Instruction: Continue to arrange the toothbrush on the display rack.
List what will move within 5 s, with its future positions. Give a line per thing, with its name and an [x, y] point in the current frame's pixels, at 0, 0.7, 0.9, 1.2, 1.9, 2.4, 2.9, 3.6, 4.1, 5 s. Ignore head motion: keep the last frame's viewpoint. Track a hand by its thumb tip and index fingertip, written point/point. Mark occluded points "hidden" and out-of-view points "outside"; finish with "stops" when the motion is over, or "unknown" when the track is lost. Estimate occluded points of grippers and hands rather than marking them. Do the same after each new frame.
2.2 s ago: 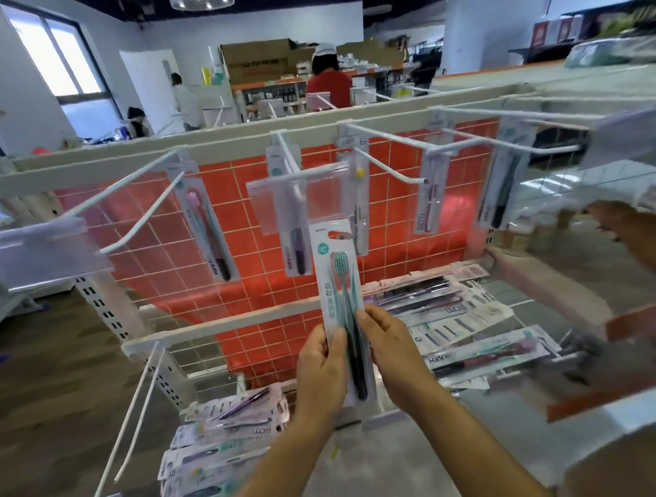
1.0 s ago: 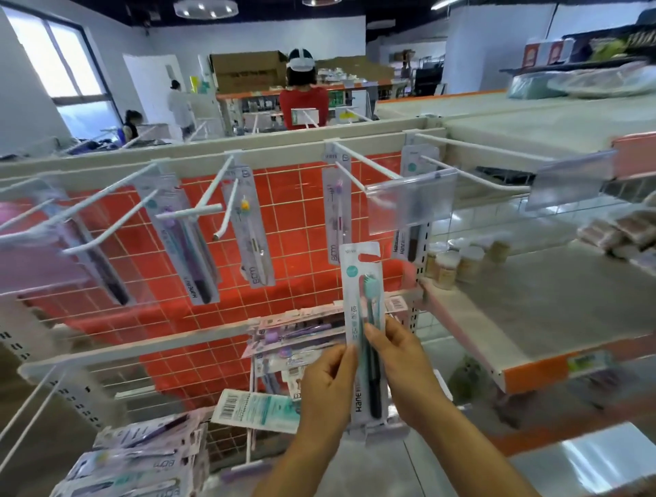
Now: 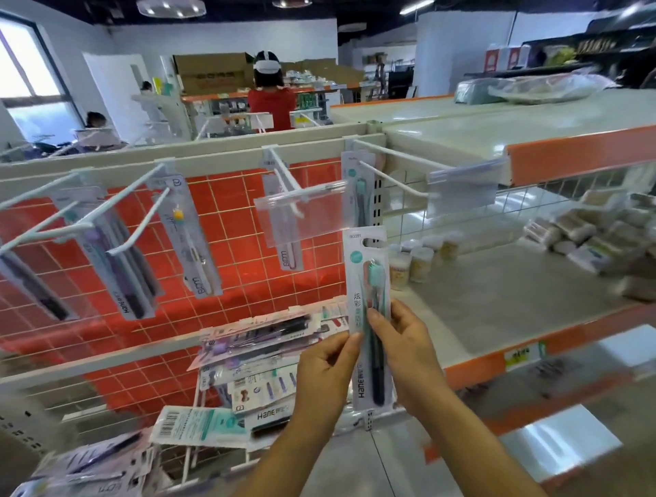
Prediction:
teal toothbrush pack: [369, 318] [419, 278] [426, 266] [419, 262] [376, 219] [365, 210] [360, 217] stops
pink toothbrush pack: [279, 422] [279, 422] [279, 422] [279, 422] [279, 422] [279, 422] [279, 422] [300, 418] [305, 423] [304, 407]
blue toothbrush pack: [208, 427] [208, 427] [208, 427] [208, 427] [208, 427] [208, 427] [208, 427] [208, 427] [208, 427] [227, 431]
left hand: [363, 331]/[379, 329] [396, 310]/[404, 306] [388, 312]/[403, 311] [388, 304]/[398, 300] [354, 309]/[365, 301] [328, 316]/[337, 310] [301, 343]/[309, 338] [260, 416]/[266, 394] [218, 443]/[229, 401] [213, 436]/[225, 417]
right hand: [368, 308]/[361, 295] [425, 274]/[406, 267] [434, 262]/[412, 264] [421, 255]/[406, 261] [376, 209]/[367, 226] [365, 204]/[356, 222] [341, 294]/[341, 302] [307, 428]/[290, 389] [311, 434]/[293, 394] [310, 410]/[294, 398]

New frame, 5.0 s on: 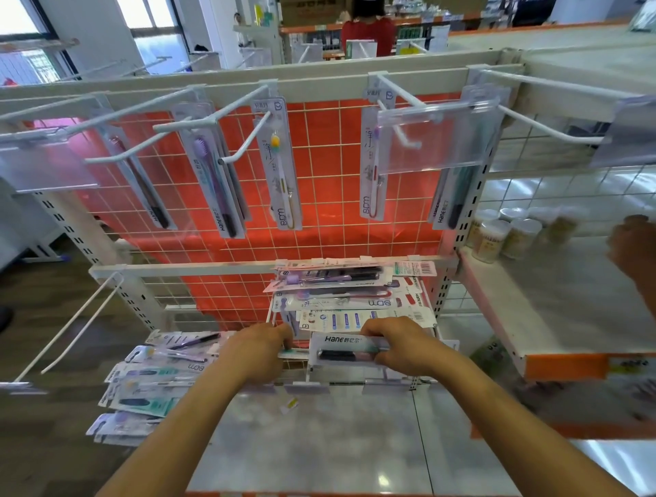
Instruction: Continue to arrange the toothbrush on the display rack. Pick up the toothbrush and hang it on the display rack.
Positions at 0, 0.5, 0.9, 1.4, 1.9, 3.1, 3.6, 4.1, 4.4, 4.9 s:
pink toothbrush pack: [369, 350] [402, 315] [423, 300] [421, 298] [381, 317] [320, 318] [259, 355] [266, 382] [274, 383] [259, 335]
blue toothbrush pack: [292, 351] [308, 334] [327, 312] [342, 300] [338, 305] [293, 310] [253, 329] [269, 330] [267, 338] [243, 340]
left hand: [281, 352]/[292, 339] [303, 354]/[304, 344] [335, 328]/[339, 312] [355, 315]/[352, 298] [361, 310]/[354, 291] [315, 313]/[308, 293] [267, 340]/[268, 325] [286, 346]/[283, 327] [294, 345]/[287, 332] [247, 326]/[257, 321]
right hand: [372, 355]/[358, 340] [392, 317]/[384, 308] [410, 301]/[400, 276] [405, 294]/[399, 266] [378, 283]/[374, 267] [321, 298]/[321, 265] [301, 313]/[289, 260] [301, 345]/[276, 303] [301, 351]/[299, 339] [273, 344]/[274, 330]

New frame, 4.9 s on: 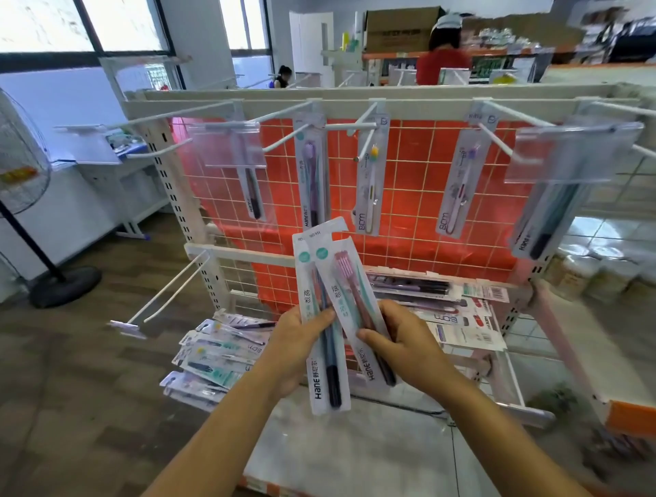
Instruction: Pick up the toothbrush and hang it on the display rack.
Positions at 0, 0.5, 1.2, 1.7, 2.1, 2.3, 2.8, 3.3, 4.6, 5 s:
pink toothbrush pack: [358, 313] [343, 298] [276, 284] [237, 272] [197, 244] [176, 231] [175, 225] [185, 223] hidden [258, 175]
blue toothbrush pack: [322, 323] [310, 301] [242, 282] [209, 268] [183, 264] [174, 262] [172, 261] [170, 259] [182, 266] [194, 263]
left hand: [334, 309]/[342, 306] [329, 305]/[334, 292] [259, 283]/[268, 271] [222, 264]/[233, 257] [189, 245]/[208, 248] [178, 246]/[202, 249] [178, 244]/[196, 248] [174, 242]/[194, 243] [187, 250]/[201, 258] [196, 245]/[212, 256]
right hand: [355, 329]/[357, 317] [337, 307]/[337, 292] [270, 289]/[268, 273] [231, 272]/[226, 261] [187, 256]/[180, 243] [165, 245]/[155, 236] [156, 237]/[161, 232] [170, 231]/[168, 225] unknown

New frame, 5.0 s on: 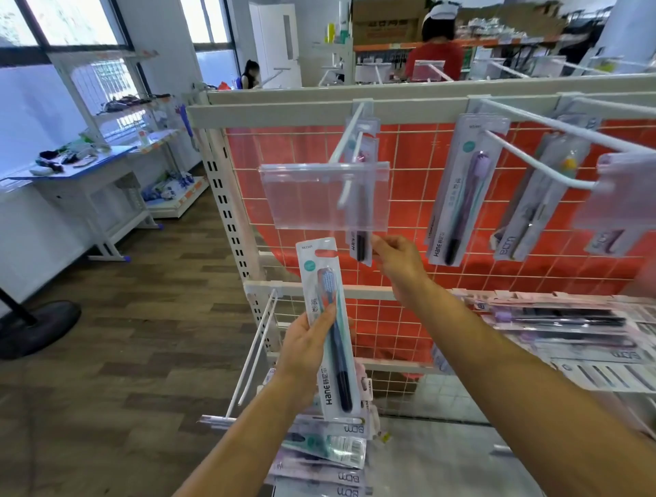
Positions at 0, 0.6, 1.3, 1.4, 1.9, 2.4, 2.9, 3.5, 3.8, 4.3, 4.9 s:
pink toothbrush pack: [362, 195] [330, 199] stops
blue toothbrush pack: [330, 328] [438, 348] [598, 437] [608, 452] outside outside outside [518, 495] outside outside [561, 494]
left hand: [335, 304]/[344, 313] [434, 321]/[438, 321] [563, 403]/[571, 400] [569, 414]/[579, 415] outside outside [504, 494]/[504, 492] [496, 470]/[500, 471] [509, 476]/[514, 475] outside/[539, 484] [538, 466]/[537, 460]
right hand: [370, 236]/[371, 241] [435, 310]/[420, 311] [568, 394]/[548, 393] [578, 405]/[561, 407] outside outside [515, 484]/[507, 482] [513, 464]/[508, 465] [530, 473]/[528, 475] [543, 485]/[550, 476] [554, 472]/[553, 459]

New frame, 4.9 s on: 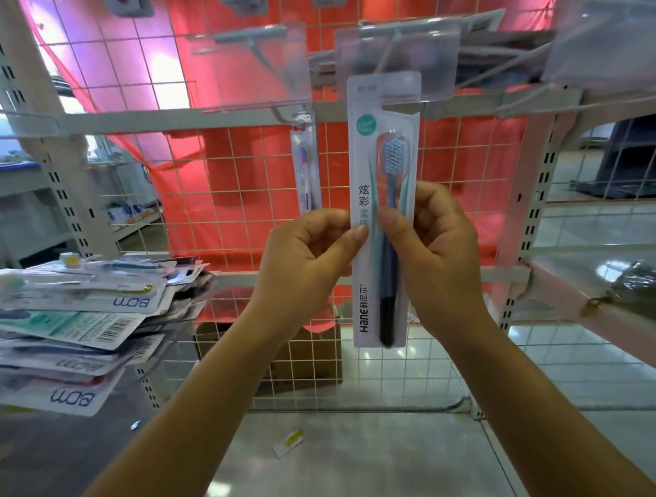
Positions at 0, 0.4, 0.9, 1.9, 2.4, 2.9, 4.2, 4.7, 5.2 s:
blue toothbrush pack: [382, 212] [379, 204] [376, 209] [368, 189] [359, 181] [351, 174] hidden hidden hidden
purple toothbrush pack: [392, 50] [392, 50] [392, 50] [392, 50] [392, 50] [392, 50] [392, 50] [392, 50] [375, 50]
left hand: [368, 223]/[372, 222] [361, 223]/[366, 219] [359, 220]/[360, 212] [356, 244]/[362, 242] unknown
right hand: [383, 205]/[384, 190] [380, 198]/[381, 191] [376, 196]/[374, 196] [363, 172]/[365, 185] unknown

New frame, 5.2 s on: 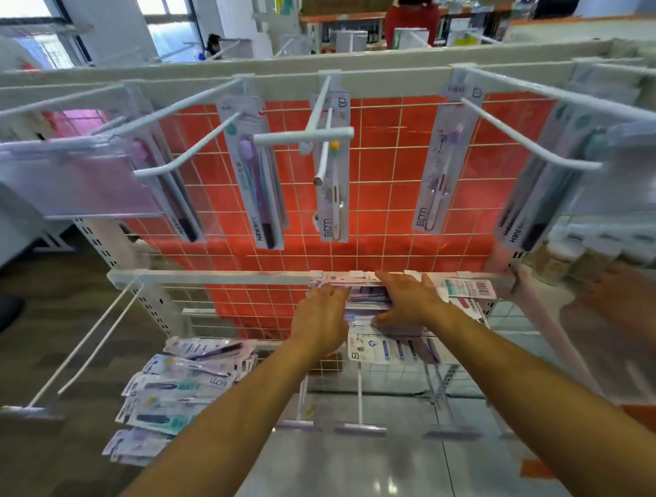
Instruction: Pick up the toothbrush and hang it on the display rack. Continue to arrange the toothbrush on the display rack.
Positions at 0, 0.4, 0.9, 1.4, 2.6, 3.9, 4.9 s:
purple toothbrush pack: [364, 292] [366, 297] [371, 298] [378, 285] [386, 290] [359, 288] [248, 298]
pink toothbrush pack: [367, 281] [369, 287] [375, 286] [387, 280] [400, 286] [397, 283] [285, 289]
left hand: [344, 313]/[346, 284] [351, 313]/[356, 289] [353, 303]/[356, 285] [351, 297]/[353, 258] [398, 292]/[416, 300] [392, 297]/[385, 277] [256, 285]/[268, 275]
right hand: [371, 319]/[374, 271] [373, 325]/[381, 290] [390, 310]/[384, 287] [404, 300]/[400, 282] [392, 308]/[404, 295] [391, 289]/[386, 270] [286, 290]/[273, 283]

